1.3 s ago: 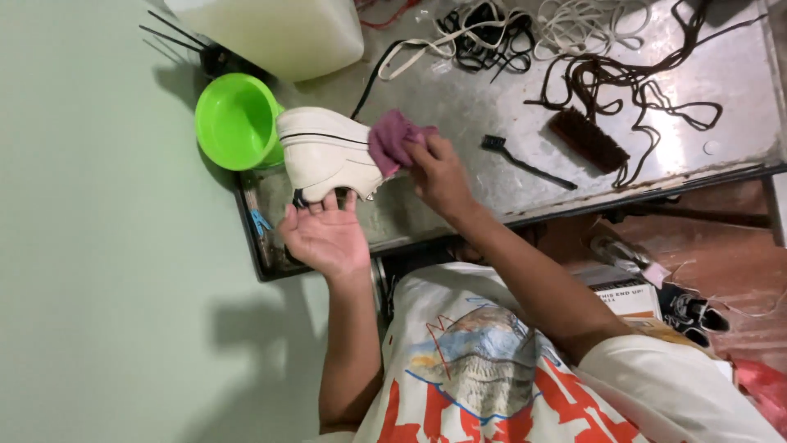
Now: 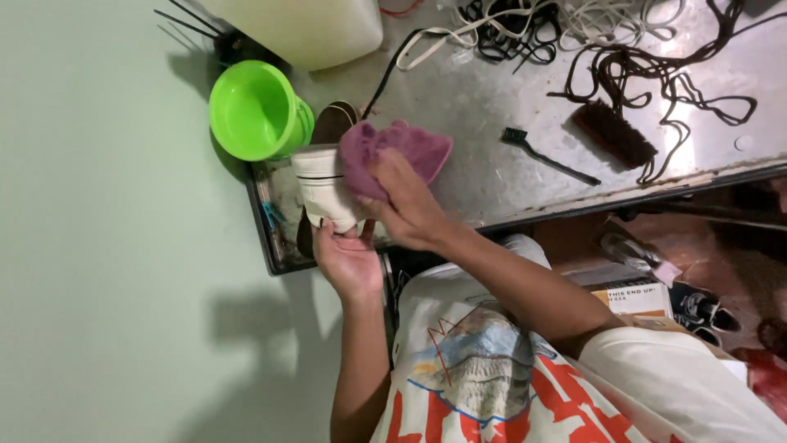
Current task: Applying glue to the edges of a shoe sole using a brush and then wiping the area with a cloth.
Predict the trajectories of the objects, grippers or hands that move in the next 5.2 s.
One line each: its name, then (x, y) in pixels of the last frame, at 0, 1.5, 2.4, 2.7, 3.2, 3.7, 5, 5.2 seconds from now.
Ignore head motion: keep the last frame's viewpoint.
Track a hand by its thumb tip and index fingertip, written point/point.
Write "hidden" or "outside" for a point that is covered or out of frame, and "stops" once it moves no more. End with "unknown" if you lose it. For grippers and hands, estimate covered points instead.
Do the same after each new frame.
white sneaker: (330, 187) (339, 178) (390, 222) (382, 236) (371, 251) (388, 258) (407, 184) (416, 195)
purple cloth: (391, 155) (424, 158) (422, 191) (416, 169) (410, 243) (450, 134) (434, 69) (434, 69)
small black long-handled brush: (548, 158) (548, 158) (548, 158) (548, 158) (548, 158) hidden (518, 95) (550, 93)
left hand: (328, 219)/(320, 201) (311, 215)/(308, 200) (354, 204)/(370, 227) (337, 230)/(345, 245) (341, 265)/(347, 272) (351, 276)/(355, 283) (411, 223)/(403, 227) (408, 239)/(398, 243)
right hand: (359, 194)/(358, 176) (426, 190)/(429, 176) (401, 253)/(405, 243) (411, 170)/(415, 164) (412, 324)/(401, 310) (429, 133)/(429, 142) (524, 79)/(527, 75) (564, 72)/(548, 70)

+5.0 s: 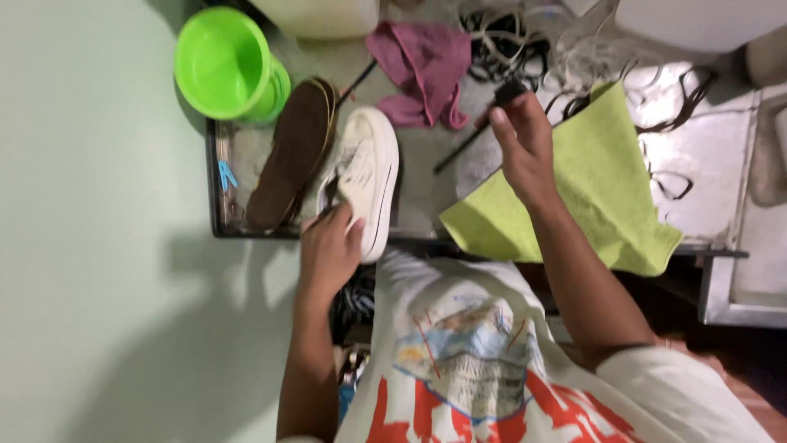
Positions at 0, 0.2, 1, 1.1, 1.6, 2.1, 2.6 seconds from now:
white sneaker: (365, 182) (372, 195) (442, 159) (437, 180) (435, 204) (438, 197) (446, 190)
small black long-handled brush: (482, 127) (515, 131) (535, 138) (521, 138) (501, 165) (539, 158) (508, 191)
left hand: (360, 222)/(353, 223) (354, 236)/(345, 237) (418, 232)/(414, 240) (425, 254)/(410, 242) (449, 217)/(401, 147) (460, 198)/(411, 175) (456, 188)/(419, 166)
right hand: (495, 111)/(499, 108) (532, 115)/(519, 107) (462, 164)/(504, 133) (463, 174)/(490, 135) (460, 209)/(471, 161) (531, 168)/(517, 146) (493, 190)/(514, 184)

